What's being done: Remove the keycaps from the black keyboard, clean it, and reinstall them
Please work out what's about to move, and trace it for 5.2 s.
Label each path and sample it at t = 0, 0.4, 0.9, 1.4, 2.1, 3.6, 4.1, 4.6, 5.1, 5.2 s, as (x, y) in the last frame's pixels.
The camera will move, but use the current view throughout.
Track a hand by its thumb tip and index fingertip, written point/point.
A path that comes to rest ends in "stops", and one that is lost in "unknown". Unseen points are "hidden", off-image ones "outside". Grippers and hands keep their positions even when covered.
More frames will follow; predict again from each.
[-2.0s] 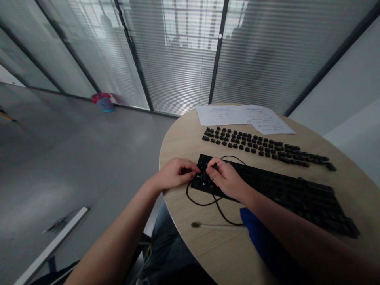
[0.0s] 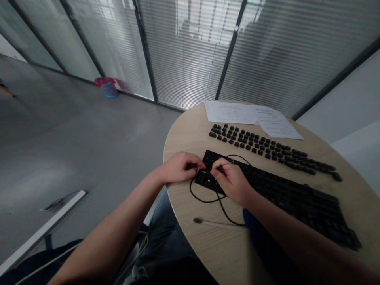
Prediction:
wire keycap puller: (221, 169) (222, 168) (232, 157) (249, 152) (249, 151) (375, 124) (363, 123) (360, 122) stops
wide black keycap: (202, 172) (202, 172) (202, 172) (213, 165) (205, 139) (210, 137) (210, 136) (208, 139) stops
left hand: (196, 171)/(205, 172) (202, 173)/(205, 172) (203, 170)/(205, 167) (204, 165)/(207, 164) (197, 142)/(198, 141) (204, 138)/(205, 136) (205, 139)/(208, 137) (204, 142)/(205, 143) (202, 143)/(206, 141) (202, 143)/(208, 142)
right hand: (210, 171)/(212, 174) (214, 167)/(216, 171) (235, 152)/(232, 160) (250, 145)/(245, 152) (247, 144)/(241, 151) outside/(376, 121) (369, 112)/(360, 121) (365, 112)/(357, 121) (364, 113)/(357, 121) (360, 114)/(357, 122)

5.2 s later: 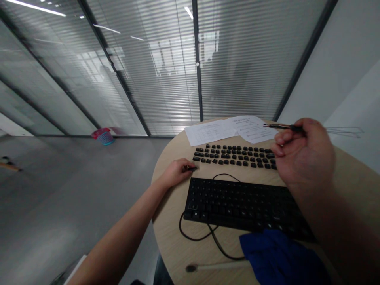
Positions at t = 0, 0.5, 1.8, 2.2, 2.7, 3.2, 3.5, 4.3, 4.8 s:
wire keycap puller: (300, 128) (298, 128) (286, 132) (227, 168) (216, 192) (211, 202) (217, 195) (220, 193) (224, 183)
small black keycap: hidden hidden hidden hidden hidden hidden hidden (204, 200) (203, 163)
left hand: (190, 172)/(195, 169) (190, 175)/(192, 174) (191, 167)/(196, 162) (192, 178)/(196, 178) (195, 201)/(202, 205) (194, 202)/(203, 205) (194, 201)/(203, 204) (199, 203)/(205, 201) (199, 166)/(204, 163)
right hand: (296, 121)/(298, 127) (296, 120)/(296, 128) (284, 124)/(286, 131) (223, 163)/(225, 170) (207, 197)/(211, 202) (204, 210)/(208, 211) (209, 198)/(212, 200) (212, 198)/(213, 200) (216, 185)/(217, 190)

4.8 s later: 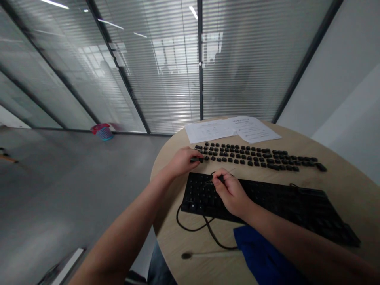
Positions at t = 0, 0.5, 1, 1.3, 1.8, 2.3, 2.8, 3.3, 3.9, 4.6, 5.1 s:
wire keycap puller: (220, 178) (220, 180) (225, 175) (225, 172) (217, 185) (213, 195) (212, 194) (222, 183) (222, 187) (223, 184) (221, 187)
small black keycap: hidden hidden hidden hidden hidden hidden hidden (206, 195) (208, 191) (209, 161) (206, 162)
left hand: (197, 163)/(202, 159) (198, 164)/(201, 162) (198, 161)/(199, 161) (202, 183)/(206, 185) (202, 193)/(207, 194) (203, 192)/(207, 196) (203, 194)/(207, 196) (201, 197)/(206, 195) (207, 193)/(208, 191) (206, 163)/(209, 163) (204, 163)/(206, 164)
right hand: (212, 179)/(213, 184) (212, 181)/(211, 185) (216, 176)/(216, 181) (217, 172)/(218, 177) (209, 190)/(212, 195) (206, 201)/(210, 204) (205, 203)/(208, 204) (215, 185)/(217, 189) (213, 189)/(214, 192) (213, 188)/(215, 192) (212, 191)/(213, 194)

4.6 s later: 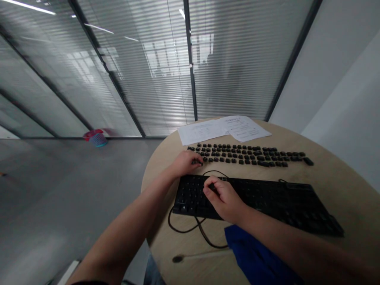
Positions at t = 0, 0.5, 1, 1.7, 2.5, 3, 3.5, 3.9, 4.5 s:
wire keycap puller: (212, 185) (211, 188) (215, 184) (216, 189) (216, 195) (224, 183) (223, 186) stops
small black keycap: hidden hidden hidden hidden hidden (206, 186) (205, 185) (205, 163) (204, 163)
left hand: (198, 165)/(201, 165) (197, 165)/(199, 166) (187, 154)/(189, 155) (201, 192)/(205, 191) (201, 191)/(203, 191) (204, 188)/(207, 185) (202, 188)/(203, 186) (203, 165)/(204, 164) (201, 164)/(205, 163)
right hand: (203, 190)/(205, 193) (201, 193)/(203, 196) (206, 185)/(208, 190) (207, 194)/(211, 199) (208, 201)/(211, 205) (216, 185)/(217, 189) (215, 186)/(216, 190) stops

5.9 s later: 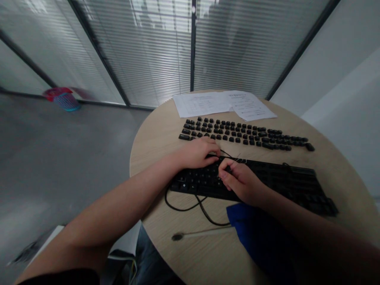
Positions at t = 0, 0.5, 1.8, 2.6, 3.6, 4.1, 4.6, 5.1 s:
wire keycap puller: (227, 168) (223, 175) (236, 160) (269, 140) (239, 165) (233, 175) (247, 171) (253, 162)
small black keycap: hidden hidden (219, 156) (210, 141) hidden hidden hidden hidden
left hand: (216, 159)/(218, 160) (216, 158)/(218, 159) (214, 158)/(215, 156) (208, 143)/(210, 142) (218, 164)/(216, 165) (216, 165)/(217, 165) (216, 165)/(216, 164) (226, 164)/(229, 162)
right hand: (217, 174)/(221, 179) (214, 182)/(217, 184) (228, 160)/(226, 162) (259, 138)/(256, 142) (227, 167)/(231, 174) (223, 182)/(227, 186) (234, 173)/(234, 179) (242, 161)/(240, 168)

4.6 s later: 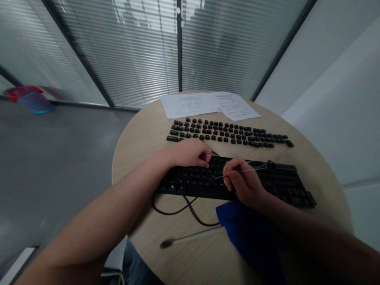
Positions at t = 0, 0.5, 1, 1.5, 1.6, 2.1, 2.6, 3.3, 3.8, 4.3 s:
wire keycap puller: (235, 171) (240, 161) (245, 162) (263, 150) (261, 151) (255, 152) (246, 162) (229, 173) (233, 171) (231, 169)
small black keycap: hidden (218, 163) (217, 159) (210, 142) stops
left hand: (206, 166)/(205, 165) (215, 165)/(217, 163) (215, 159)/(216, 158) (209, 142)/(210, 143) (207, 144)/(208, 144) (206, 144)/(205, 144) (205, 170)/(205, 172) (206, 178)/(209, 179) stops
right hand: (222, 174)/(223, 179) (230, 162)/(229, 168) (234, 162)/(234, 166) (252, 149)/(252, 154) (250, 150)/(249, 154) (244, 150)/(245, 156) (234, 166)/(237, 173) (220, 179)/(223, 183) (222, 176)/(225, 180) (220, 175)/(224, 179)

